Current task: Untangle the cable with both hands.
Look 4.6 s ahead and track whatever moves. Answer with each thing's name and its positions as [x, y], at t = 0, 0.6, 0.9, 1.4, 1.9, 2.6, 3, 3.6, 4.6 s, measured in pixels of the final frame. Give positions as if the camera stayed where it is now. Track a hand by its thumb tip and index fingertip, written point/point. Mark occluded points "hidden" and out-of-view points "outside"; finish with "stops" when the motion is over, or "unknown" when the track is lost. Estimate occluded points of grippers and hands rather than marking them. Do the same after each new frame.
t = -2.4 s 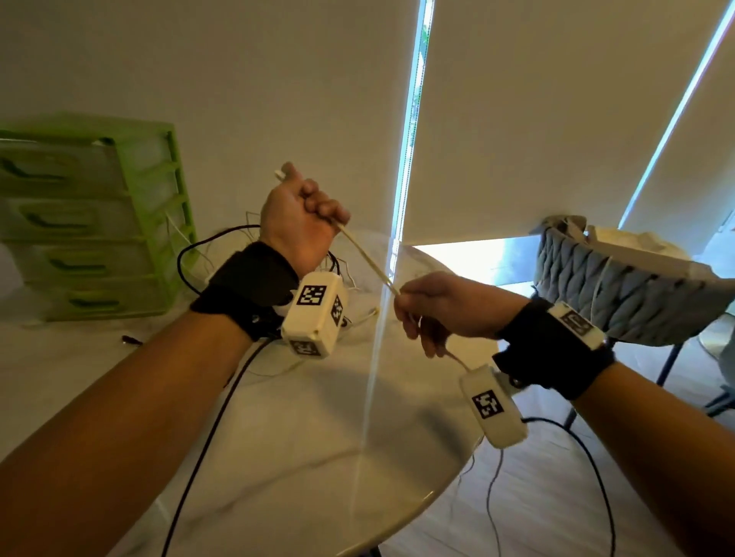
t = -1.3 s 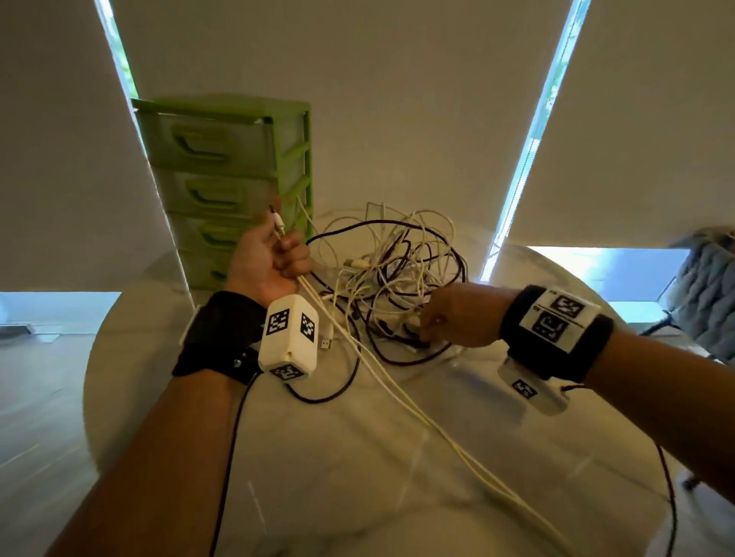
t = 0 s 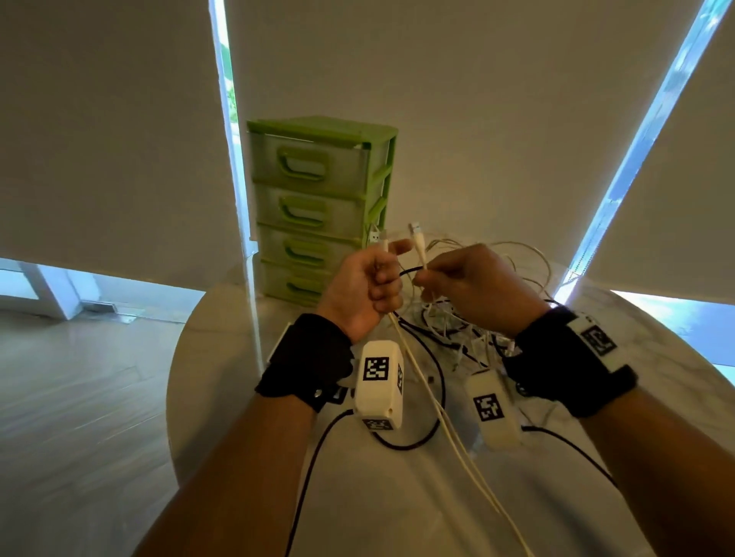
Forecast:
bunch of white USB cables: [400, 333] [395, 302] [344, 304] [395, 326] [391, 320] [366, 337] [352, 332] [412, 285] [417, 237]
tangle of black and white cables: [465, 316] [488, 291] [480, 301] [495, 312] [499, 308] [485, 313] [484, 312] [481, 313] [521, 304]
left hand: [394, 258]/[407, 249] [364, 233]/[375, 242] [332, 224]/[328, 242] [443, 271]/[447, 273] [401, 219]/[385, 255] [375, 241]/[354, 246] [384, 242]/[383, 246] [439, 252]/[433, 263] [461, 118]/[477, 128]
right hand: [417, 271]/[422, 295] [408, 302]/[422, 322] [465, 272]/[470, 286] [448, 226]/[443, 227] [476, 209]/[473, 220] [465, 224]/[463, 232] [444, 233]/[440, 238] [433, 229]/[428, 209] [503, 225]/[510, 173]

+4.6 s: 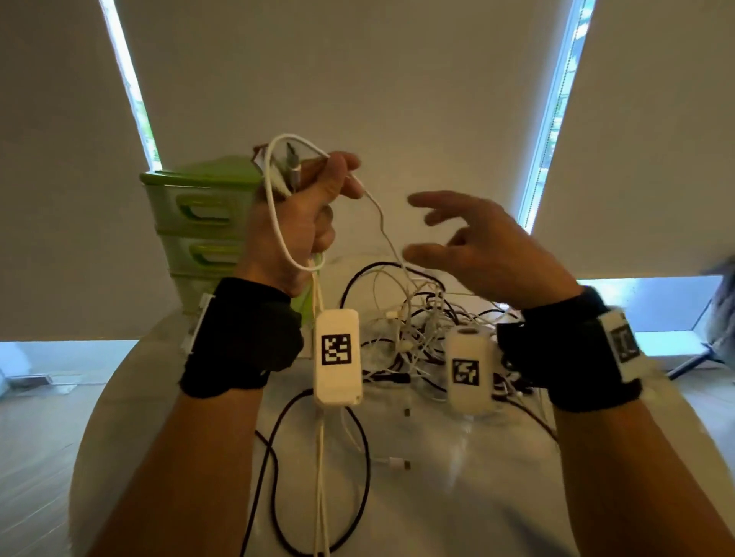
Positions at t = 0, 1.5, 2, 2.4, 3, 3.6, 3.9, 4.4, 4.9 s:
bunch of white USB cables: [316, 276] [328, 290] [340, 312] [302, 283] [333, 294] [320, 309] [314, 356] [292, 352] [359, 330]
tangle of black and white cables: [425, 327] [411, 339] [408, 341] [389, 284] [383, 295] [407, 302] [444, 351] [445, 353] [434, 341]
left hand: [335, 157]/[353, 164] [354, 181]/[376, 190] [391, 241]/[397, 253] [292, 189]/[314, 193] [372, 200]/[384, 194] [361, 265]/[356, 228] [336, 251]/[316, 212] [314, 208]/[315, 226] [422, 245]/[429, 256]
right hand: [400, 251]/[401, 199] [383, 240]/[377, 251] [388, 286]/[391, 251] [506, 219]/[493, 232] [393, 231]/[385, 251] [538, 137]/[514, 140] [476, 199]/[468, 205] [466, 209]/[460, 213] [427, 214]/[415, 202]

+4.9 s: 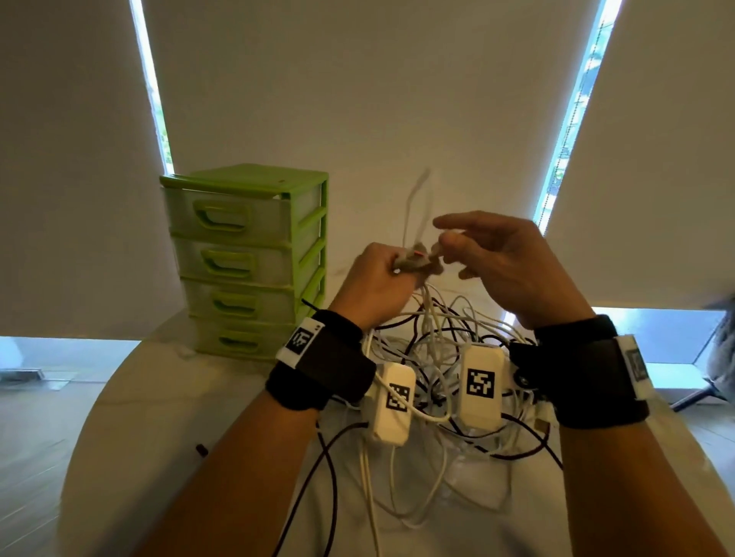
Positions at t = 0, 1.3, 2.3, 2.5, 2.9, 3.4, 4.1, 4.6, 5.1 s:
bunch of white USB cables: [367, 345] [325, 284] [331, 395] [371, 386] [390, 394] [499, 386] outside outside outside
tangle of black and white cables: [448, 362] [432, 346] [464, 336] stops
left hand: [435, 263]/[441, 275] [321, 175]/[347, 191] [446, 227]/[422, 290] [481, 269]/[441, 306] [457, 253]/[418, 295] [437, 237]/[415, 322] outside/[715, 460] outside/[710, 471] outside
right hand: [444, 233]/[432, 220] [440, 279]/[432, 280] [476, 318]/[483, 235] [460, 230]/[433, 169] [460, 196]/[417, 190] [538, 402]/[507, 419] outside outside outside

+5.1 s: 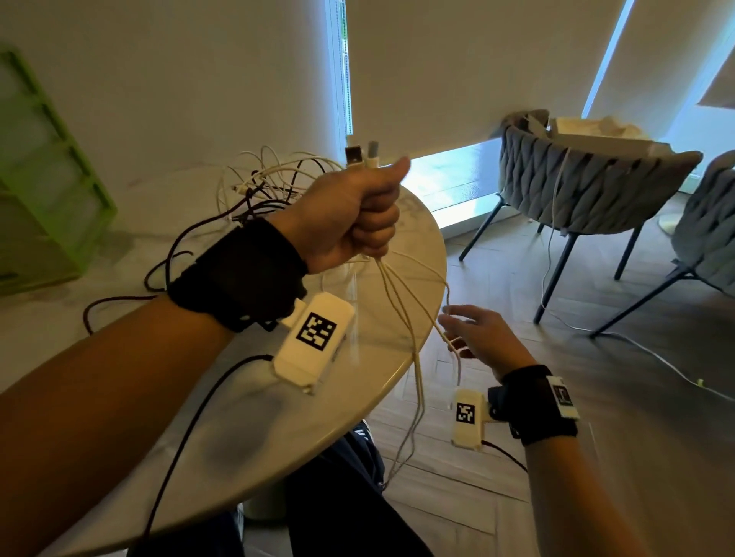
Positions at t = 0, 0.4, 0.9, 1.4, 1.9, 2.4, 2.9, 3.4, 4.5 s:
bunch of white USB cables: [399, 301] [393, 299] [417, 255] [416, 301] [328, 272] [171, 283] [94, 290] [77, 289] [137, 299]
tangle of black and white cables: [276, 195] [276, 195] [276, 195] [276, 195] [276, 195] [276, 195] [276, 195] [292, 204] [241, 216]
left hand: [407, 161]/[359, 202] [392, 142]/[338, 183] [396, 104]/[362, 168] [399, 149]/[358, 203] [301, 170]/[290, 194] [82, 139]/[122, 182] outside/[11, 165] outside [138, 204]/[162, 206]
right hand: [443, 315]/[440, 312] [482, 354]/[479, 374] [402, 275]/[412, 302] [477, 387]/[464, 365] [244, 136]/[223, 136] [82, 128]/[73, 131] [100, 234]/[96, 187] [231, 275]/[244, 250] [173, 266]/[172, 264]

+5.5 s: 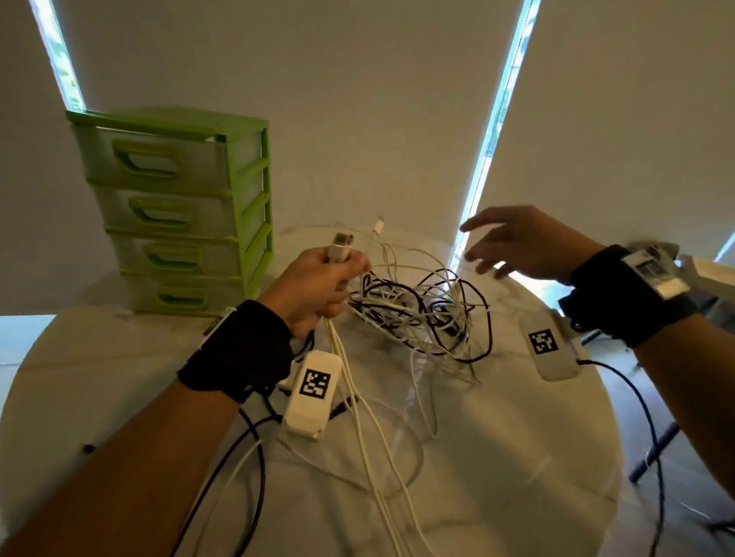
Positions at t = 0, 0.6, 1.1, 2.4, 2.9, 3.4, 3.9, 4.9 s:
bunch of white USB cables: [339, 345] [292, 325] [269, 315] [247, 309] [246, 346] [265, 388] [245, 335] [281, 321]
tangle of black and white cables: [423, 310] [383, 304] [388, 281] [408, 276] [370, 334] [391, 265] [416, 269] [389, 309]
left hand: [363, 256]/[368, 270] [276, 241]/[283, 249] [235, 232]/[245, 239] [202, 225]/[211, 228] [230, 240]/[243, 238] [346, 274]/[339, 255] [229, 186]/[220, 195] [323, 236]/[323, 241]
right hand: [471, 250]/[458, 232] [446, 306]/[456, 317] [491, 245]/[476, 247] [502, 228]/[497, 216] [387, 341]/[362, 271] [391, 180]/[382, 175] [480, 205]/[481, 195] [451, 244]/[450, 260]

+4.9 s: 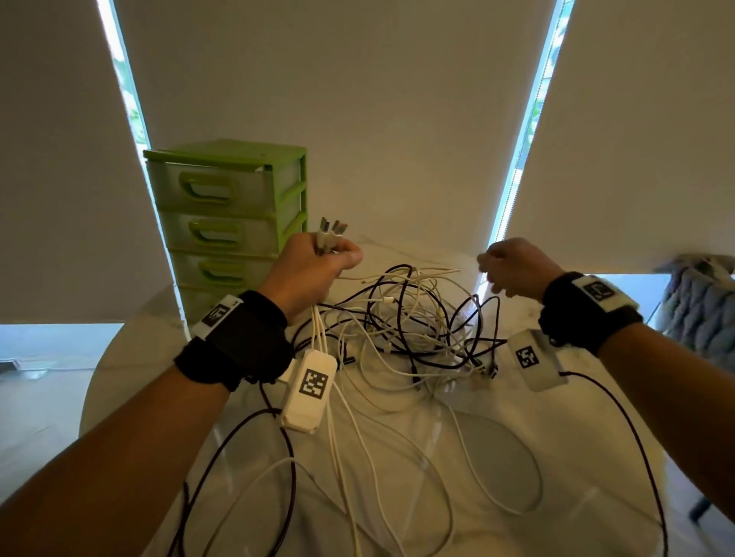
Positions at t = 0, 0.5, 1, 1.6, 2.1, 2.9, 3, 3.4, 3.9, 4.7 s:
bunch of white USB cables: [319, 331] [338, 321] [376, 301] [374, 297] [368, 284] [390, 290] [389, 291] [364, 268] [319, 264] [348, 289]
tangle of black and white cables: [419, 322] [415, 322] [429, 308] [423, 315] [420, 314] [425, 314] [425, 315] [424, 320] [436, 322] [415, 311]
left hand: [357, 253]/[357, 257] [356, 245]/[356, 248] [407, 221]/[413, 226] [409, 234]/[411, 224] [384, 196]/[384, 208] [406, 209]/[419, 241] [413, 208]/[422, 246] [328, 153]/[358, 195] [311, 151]/[304, 181] [390, 234]/[403, 232]
right hand: [480, 258]/[479, 275] [438, 288]/[441, 294] [443, 229]/[443, 236] [419, 218]/[408, 211] [387, 226]/[378, 230] [405, 198]/[377, 201] [405, 192]/[382, 202] [384, 229]/[365, 215] [414, 230]/[410, 226] [401, 197]/[391, 187]

